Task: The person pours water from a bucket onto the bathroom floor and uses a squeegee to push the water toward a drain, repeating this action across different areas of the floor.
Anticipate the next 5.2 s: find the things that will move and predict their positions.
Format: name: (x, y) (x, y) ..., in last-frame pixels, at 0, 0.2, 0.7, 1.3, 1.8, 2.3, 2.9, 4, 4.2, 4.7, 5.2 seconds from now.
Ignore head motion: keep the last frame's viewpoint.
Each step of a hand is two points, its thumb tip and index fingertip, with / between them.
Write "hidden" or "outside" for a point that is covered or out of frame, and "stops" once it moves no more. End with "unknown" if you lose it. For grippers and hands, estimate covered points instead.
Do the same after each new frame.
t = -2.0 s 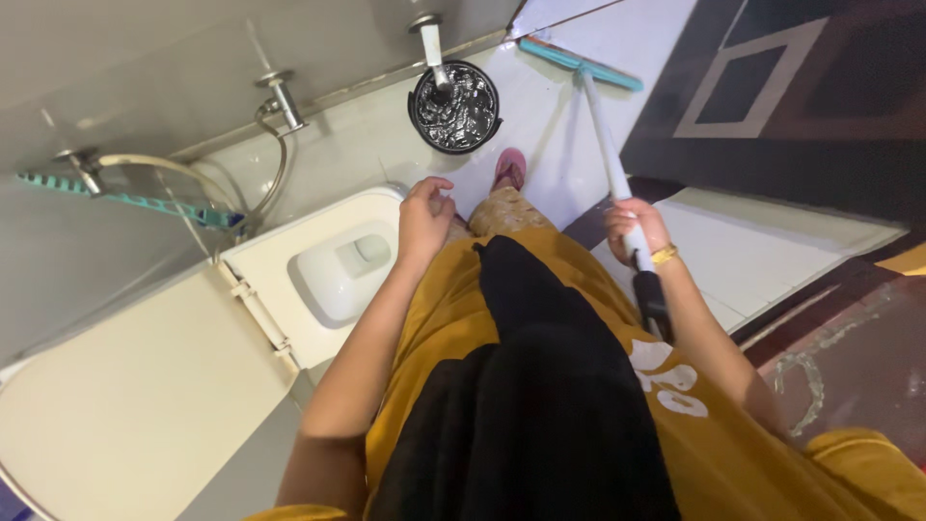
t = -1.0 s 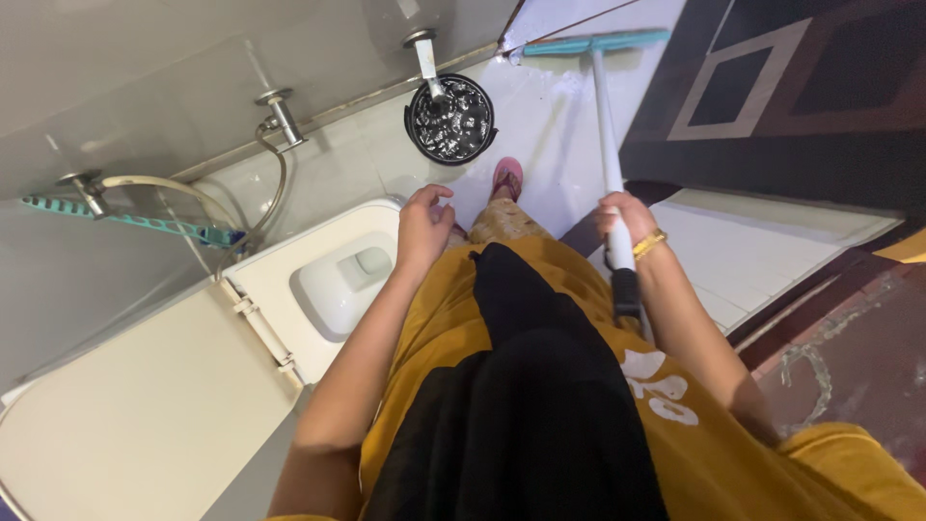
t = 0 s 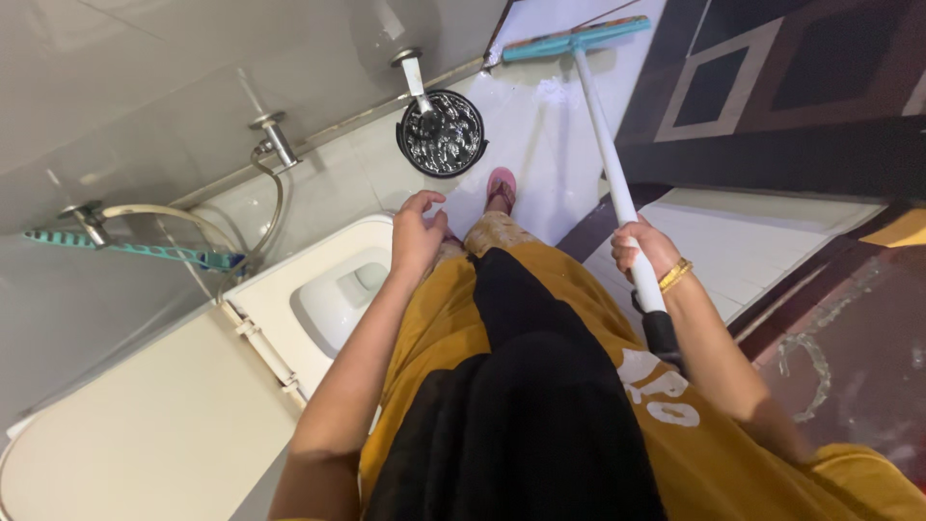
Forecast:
teal squeegee with white handle: (606, 149) (585, 158) (567, 154) (596, 138) (569, 138) (591, 153) (589, 141) (585, 146) (583, 147) (607, 159) (607, 151)
right hand: (618, 232)/(618, 212) (598, 234)/(598, 220) (573, 197)/(586, 206) (594, 203)/(596, 185) (562, 199)/(569, 195) (593, 221)/(596, 214) (586, 209)/(589, 191) (570, 209)/(573, 202) (568, 207)/(575, 201) (597, 215)/(602, 216) (601, 209)/(609, 209)

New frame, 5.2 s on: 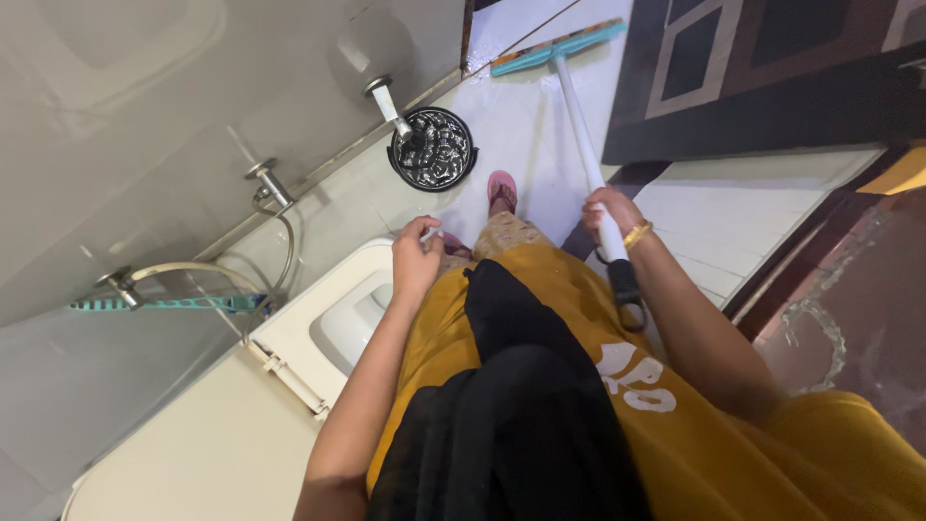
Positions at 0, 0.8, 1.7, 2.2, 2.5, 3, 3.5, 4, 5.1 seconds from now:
teal squeegee with white handle: (584, 142) (592, 132) (486, 260) (484, 321) (533, 382) (532, 310) (481, 361) (498, 377) (422, 413)
left hand: (437, 237)/(436, 223) (423, 226)/(419, 213) (464, 309)/(451, 309) (503, 403)/(493, 407) (600, 389)/(594, 397) (666, 375)/(656, 388) (642, 465)/(633, 482) (602, 516)/outside (602, 514)/outside
right hand: (589, 200)/(598, 198) (628, 181)/(629, 145) (450, 221)/(463, 233) (442, 308)/(455, 319) (478, 375)/(495, 376) (539, 265)/(530, 280) (509, 300)/(490, 307) (540, 339)/(530, 332) (428, 342)/(414, 349)

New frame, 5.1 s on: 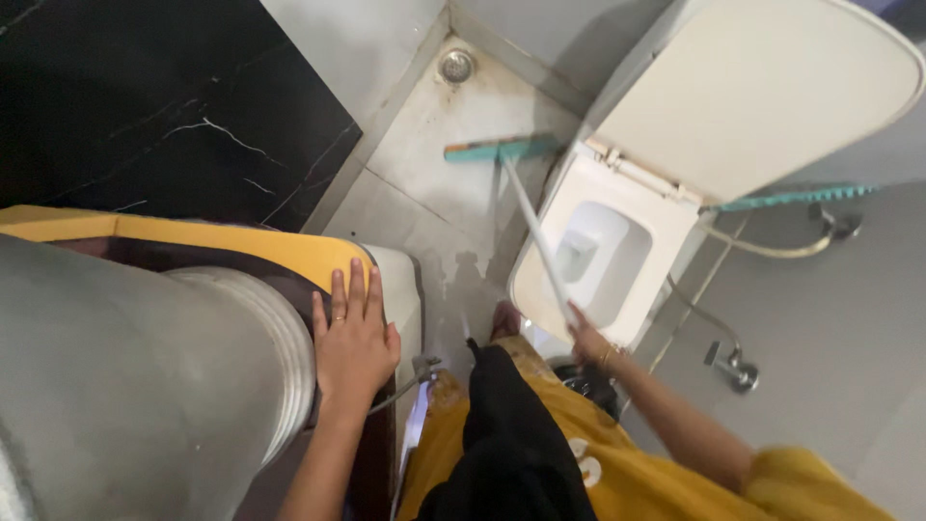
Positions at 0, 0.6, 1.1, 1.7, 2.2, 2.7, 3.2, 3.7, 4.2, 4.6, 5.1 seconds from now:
teal squeegee with white handle: (535, 229) (499, 225) (483, 241) (458, 222) (509, 232) (558, 228) (523, 210) (477, 195) (504, 257) (460, 233) (500, 334)
right hand: (568, 320)/(571, 295) (564, 299)/(557, 274) (567, 298)/(557, 275) (534, 285)/(528, 262) (586, 295)/(580, 273) (641, 290)/(628, 263) (639, 277)/(610, 238) (560, 259)/(536, 231) (577, 341)/(559, 306) (520, 308)/(509, 274) (527, 421)/(527, 390)

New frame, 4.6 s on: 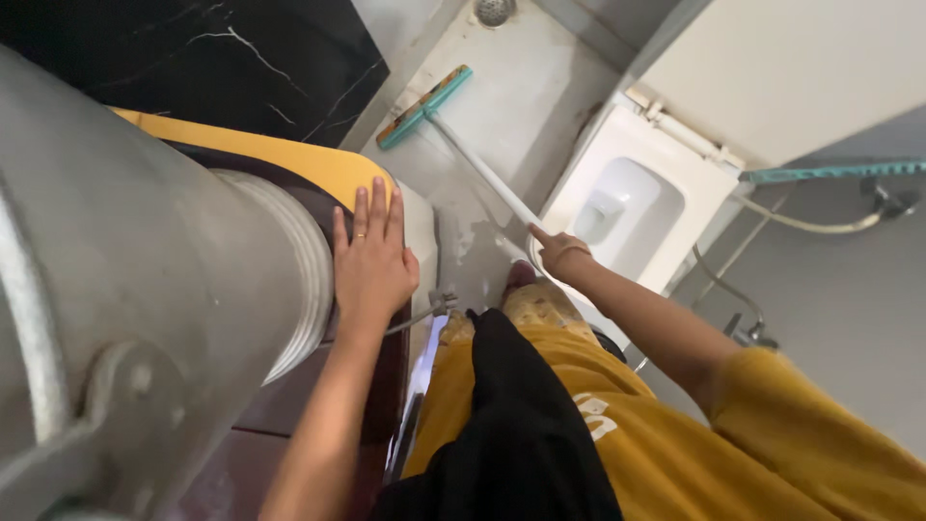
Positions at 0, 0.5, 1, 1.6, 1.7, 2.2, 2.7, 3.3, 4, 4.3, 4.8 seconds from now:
teal squeegee with white handle: (485, 171) (518, 280) (522, 216) (477, 243) (504, 201) (585, 149) (588, 134) (565, 120) (567, 77) (612, 116) (609, 81)
left hand: (404, 251)/(392, 189) (410, 248)/(396, 187) (413, 243)/(398, 182) (411, 243)/(397, 182) (412, 244)/(397, 183) (409, 246)/(397, 187) (411, 243)/(401, 185) (424, 183)/(413, 155) (432, 154)/(415, 148) (435, 153)/(416, 147) (436, 160)/(419, 145)
right hand: (540, 253)/(532, 219) (537, 367)/(540, 338) (516, 259)/(519, 248) (463, 293)/(465, 284) (498, 250)/(491, 252) (584, 200)/(577, 203) (613, 213)/(612, 200) (609, 198)/(613, 180) (622, 147)/(628, 127) (662, 184)/(678, 162) (677, 144)/(683, 119)

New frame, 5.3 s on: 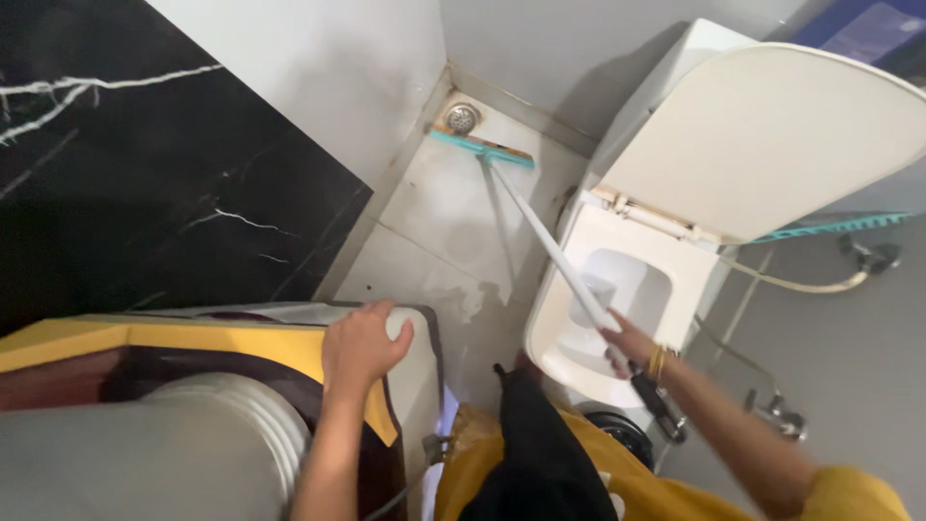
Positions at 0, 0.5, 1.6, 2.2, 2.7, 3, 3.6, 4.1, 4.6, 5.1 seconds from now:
teal squeegee with white handle: (550, 246) (544, 269) (475, 255) (496, 427) (492, 446) outside outside (508, 498) (502, 498) (493, 505)
black plastic bucket: (622, 436) (622, 436) (622, 436) (622, 436) (622, 436) (622, 436) (622, 436) (611, 452) (609, 460) (589, 456)
left hand: (408, 320)/(392, 306) (409, 323)/(391, 308) (409, 318)/(392, 310) (507, 408)/(506, 397) (442, 424)/(446, 431) (526, 518)/outside outside (494, 511)/(490, 513) stops
right hand: (600, 328)/(605, 306) (577, 354)/(582, 317) (472, 312)/(482, 291) (517, 433)/(486, 419) outside outside outside (605, 501)/(601, 481) (601, 502)/(598, 496) (590, 476)/(587, 472)

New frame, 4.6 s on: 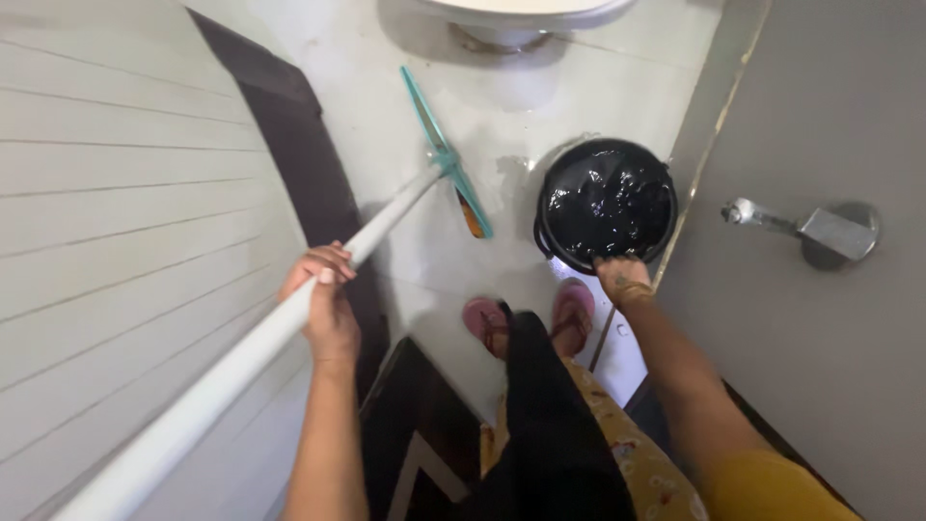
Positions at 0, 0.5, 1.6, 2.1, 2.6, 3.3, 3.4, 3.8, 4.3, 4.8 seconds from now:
teal squeegee with white handle: (352, 253) (342, 271) (397, 213) (345, 306) (321, 400) (235, 404) (223, 403) (139, 259) outside hidden
black plastic bucket: (608, 205) (573, 207) (572, 213) (576, 265) (557, 324) (536, 252) (460, 156) hidden hidden hidden
left hand: (331, 270)/(334, 281) (334, 282)/(339, 294) (381, 236)/(378, 247) (362, 288)/(363, 302) (348, 370)/(345, 376) (285, 376)/(277, 390) (283, 375)/(269, 385) (179, 222)/(187, 195) (78, 56)/(112, 26) unknown
right hand: (608, 269)/(603, 265) (581, 236)/(578, 234) (605, 200)/(598, 183) (592, 304)/(574, 290) (523, 287)/(515, 278) (579, 250)/(528, 224) (569, 182)/(477, 107) unknown

